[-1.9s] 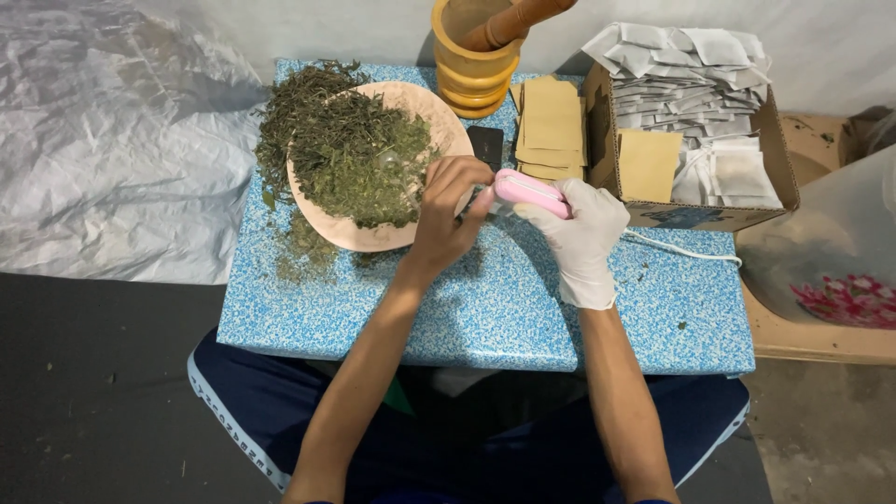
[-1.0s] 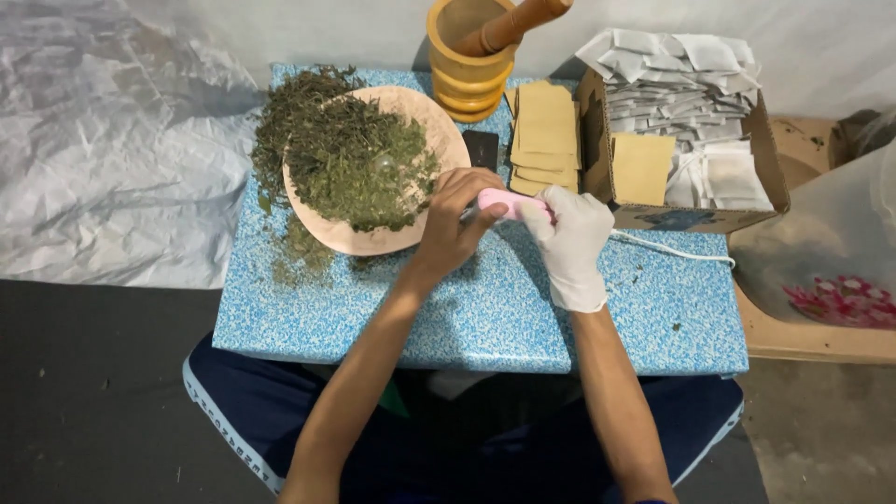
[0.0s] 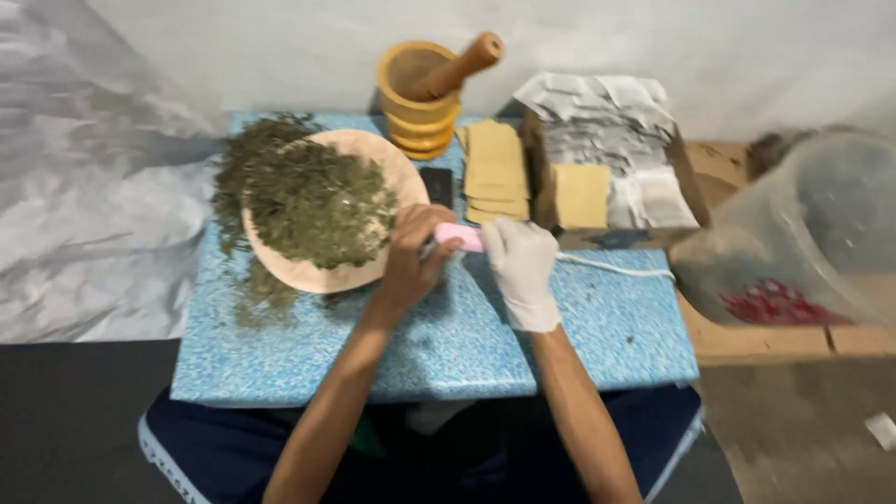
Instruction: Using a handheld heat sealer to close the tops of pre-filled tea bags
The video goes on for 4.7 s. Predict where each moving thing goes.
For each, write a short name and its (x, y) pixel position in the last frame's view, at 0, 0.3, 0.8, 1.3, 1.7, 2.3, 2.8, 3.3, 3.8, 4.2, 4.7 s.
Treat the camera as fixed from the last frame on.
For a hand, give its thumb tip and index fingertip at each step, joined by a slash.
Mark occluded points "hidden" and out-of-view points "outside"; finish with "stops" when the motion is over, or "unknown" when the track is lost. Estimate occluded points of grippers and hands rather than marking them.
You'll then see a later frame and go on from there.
pink handheld heat sealer: (475, 239) (477, 238) (488, 232) (492, 230) (497, 229) (503, 227) (523, 221) (566, 211) (560, 222) (561, 222) (595, 203)
white tea bag: hidden hidden (456, 246) (459, 242) (458, 237) (454, 229) (458, 226) (425, 209) stops
left hand: (463, 241)/(455, 234) (464, 237)/(460, 228) (458, 235)/(455, 236) (456, 229)/(455, 241) (458, 227)/(454, 238) (446, 221)/(443, 236) (441, 217)/(438, 234) (409, 205)/(415, 224) stops
right hand: (480, 227)/(494, 252) (483, 228)/(495, 248) (503, 219)/(508, 240) (508, 218)/(510, 237) (514, 219)/(514, 237) (520, 215)/(522, 237) (542, 205)/(538, 226) (557, 190)/(564, 216) (518, 211)/(605, 170) (516, 217)/(602, 169) (627, 224)/(649, 170)

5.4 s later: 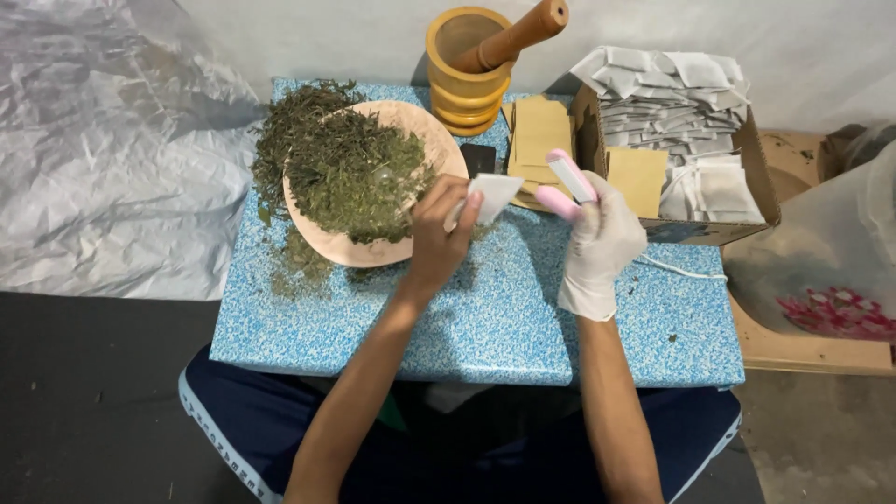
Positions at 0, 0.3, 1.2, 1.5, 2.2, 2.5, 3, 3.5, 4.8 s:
pink handheld heat sealer: (573, 193) (555, 208) (526, 217) (527, 219) (513, 230) (509, 227) (510, 230) (511, 229) (531, 216)
white tea bag: (490, 197) (500, 206) (493, 230) (491, 238) hidden hidden hidden hidden (489, 226)
left hand: (477, 192)/(483, 207) (489, 201)/(490, 219) (488, 213)/(494, 225) (490, 215)/(494, 226) (500, 230)/(504, 233) (498, 226)/(502, 234) (504, 230)/(505, 232) (506, 233)/(505, 229) (511, 228)/(504, 221)
right hand: (569, 201)/(579, 176) (509, 229)/(559, 170) (495, 242)/(531, 215) (496, 236)/(529, 214) (485, 249)/(516, 230) (512, 225)/(516, 229) (521, 217)/(529, 229) (528, 217)/(533, 237) (548, 206)/(547, 224)

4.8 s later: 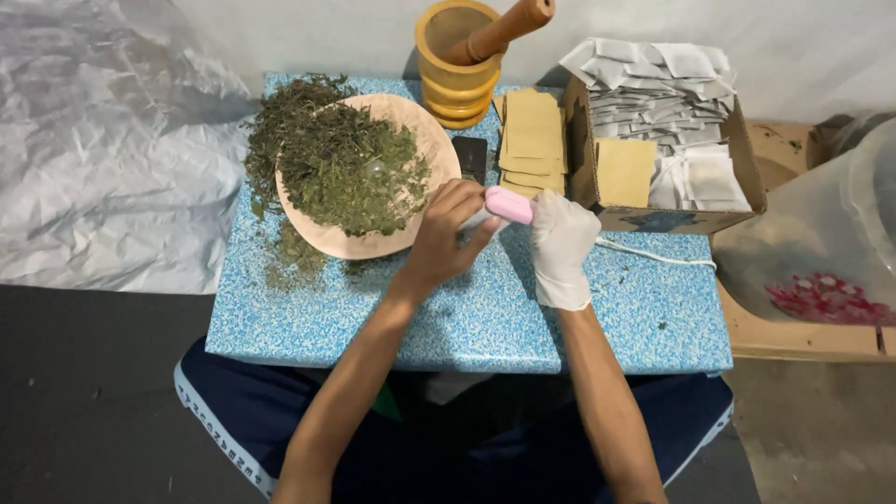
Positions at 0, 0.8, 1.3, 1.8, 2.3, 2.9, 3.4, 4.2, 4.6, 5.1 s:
pink handheld heat sealer: (522, 210) (532, 217) (536, 217) (541, 218) (584, 204) (587, 201) (586, 197) (570, 201) stops
white tea bag: (480, 220) (496, 226) (495, 221) (492, 215) (443, 183) (503, 257) stops
left hand: (501, 221)/(495, 215) (495, 212)/(499, 216) (492, 211)/(497, 214) (485, 206)/(486, 213) (435, 184)/(442, 187) (505, 237)/(514, 226) (509, 231)/(512, 219) (527, 165)/(534, 147) (530, 157)/(530, 156) (501, 121)/(500, 113)
right hand: (538, 199)/(538, 217) (554, 199)/(545, 215) (555, 198)/(548, 213) (563, 198)/(554, 214) (607, 184)/(574, 217) (589, 183)/(596, 200) (563, 188)/(593, 196) (605, 186)/(579, 197) (605, 184)/(580, 194) (614, 186)/(584, 196)

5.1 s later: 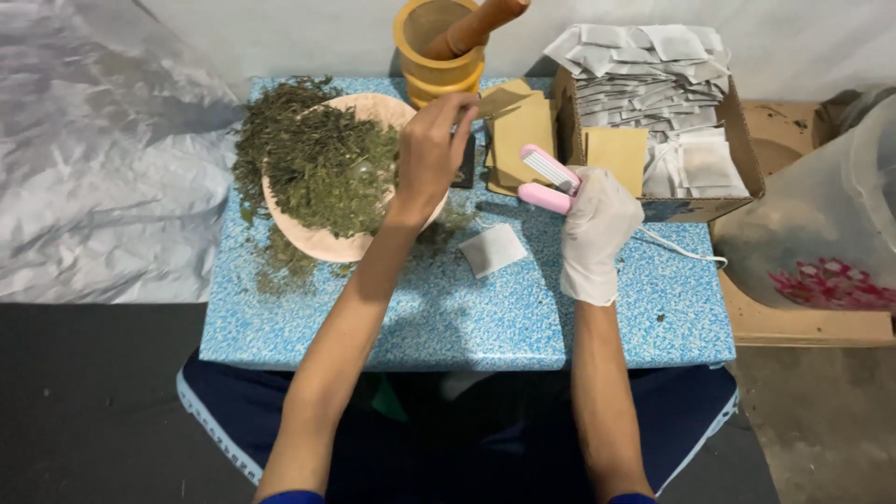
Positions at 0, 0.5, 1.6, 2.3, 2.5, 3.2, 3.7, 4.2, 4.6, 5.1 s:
pink handheld heat sealer: (556, 186) (541, 253) (581, 270) stops
tan paper envelope: (500, 102) (438, 148) (441, 171) (467, 186) (466, 197) (480, 212) (472, 194) (477, 203) stops
left hand: (477, 110)/(476, 101) (408, 155)/(401, 145) (404, 177)/(402, 166) (428, 172)/(425, 166) (469, 204)/(429, 156) (514, 247)/(489, 177) (501, 237)/(469, 206) (487, 230)/(471, 225) (482, 231)/(476, 223) (476, 227)/(473, 223)
right hand: (593, 174)/(566, 185) (540, 246)/(551, 251) (476, 185)/(492, 167) (515, 179)/(509, 174) (516, 182)/(508, 186) (492, 203)/(497, 208) (506, 187)/(511, 196) (480, 221)/(492, 223) (475, 225)/(485, 221) (477, 218)/(485, 222)

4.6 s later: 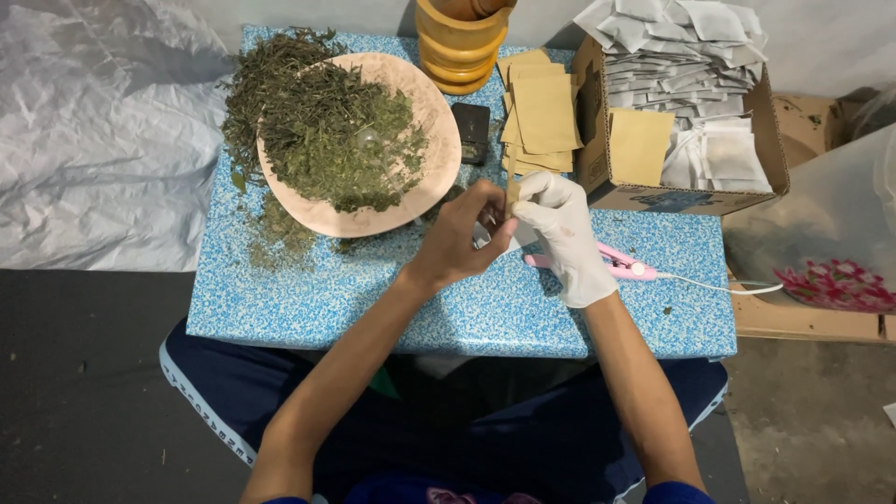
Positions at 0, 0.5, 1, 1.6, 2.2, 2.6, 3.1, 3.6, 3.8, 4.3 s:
tan paper envelope: (511, 185) (510, 186) (511, 155) (513, 168) (515, 173) (521, 204) (509, 214) (510, 215) (510, 213) (473, 182)
left hand: (515, 219)/(508, 210) (509, 215)/(503, 209) (498, 206)/(502, 199) (501, 210)/(502, 210) (507, 220)/(506, 223) (501, 215)/(529, 167) (513, 206)/(526, 168) (528, 225)/(525, 170) (531, 250)/(527, 170) (516, 210)/(493, 152)
right hand: (507, 212)/(517, 209) (509, 205)/(517, 209) (511, 195)/(516, 197) (513, 201)/(521, 164) (498, 201)/(516, 175) (498, 199)/(515, 182) (504, 209)/(513, 182) (508, 200)/(510, 189) (502, 206)/(511, 193) (533, 184)/(528, 171)

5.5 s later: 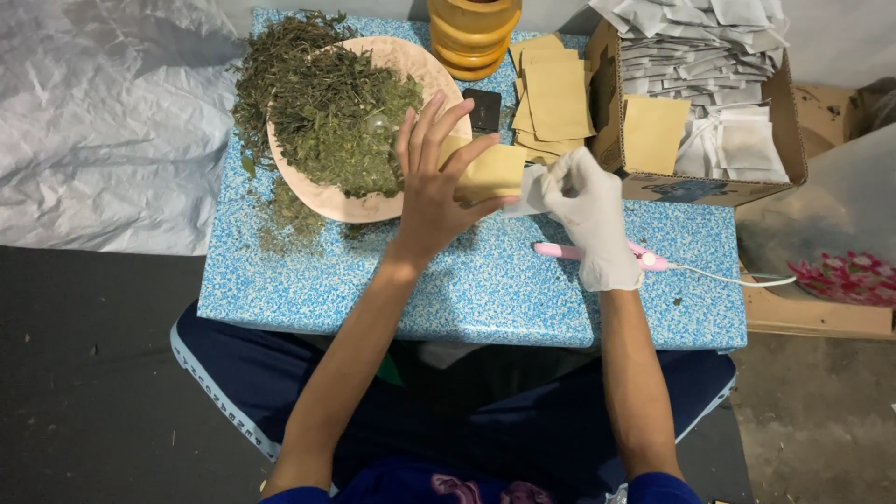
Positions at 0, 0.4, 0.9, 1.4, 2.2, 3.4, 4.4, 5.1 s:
white tea bag: (529, 190) (555, 166) (569, 155) (551, 150) (544, 157) (536, 170) (525, 178) hidden
tan paper envelope: (482, 169) (483, 170) (480, 168) (481, 167) (481, 165) (491, 172) (496, 177) (500, 182)
left hand: (526, 198)/(501, 137) (526, 199)/(502, 139) (526, 194)/(496, 130) (528, 205)/(490, 127) (528, 202)/(490, 126) (525, 200)/(499, 137) (517, 191)/(507, 147) (501, 190)/(503, 157)
right hand: (545, 185)/(555, 185) (578, 162)/(571, 153) (550, 160)/(579, 139) (549, 154)/(579, 135) (518, 175)/(581, 108) (524, 176)/(533, 169) (504, 199)/(493, 183) (500, 206)/(490, 191)

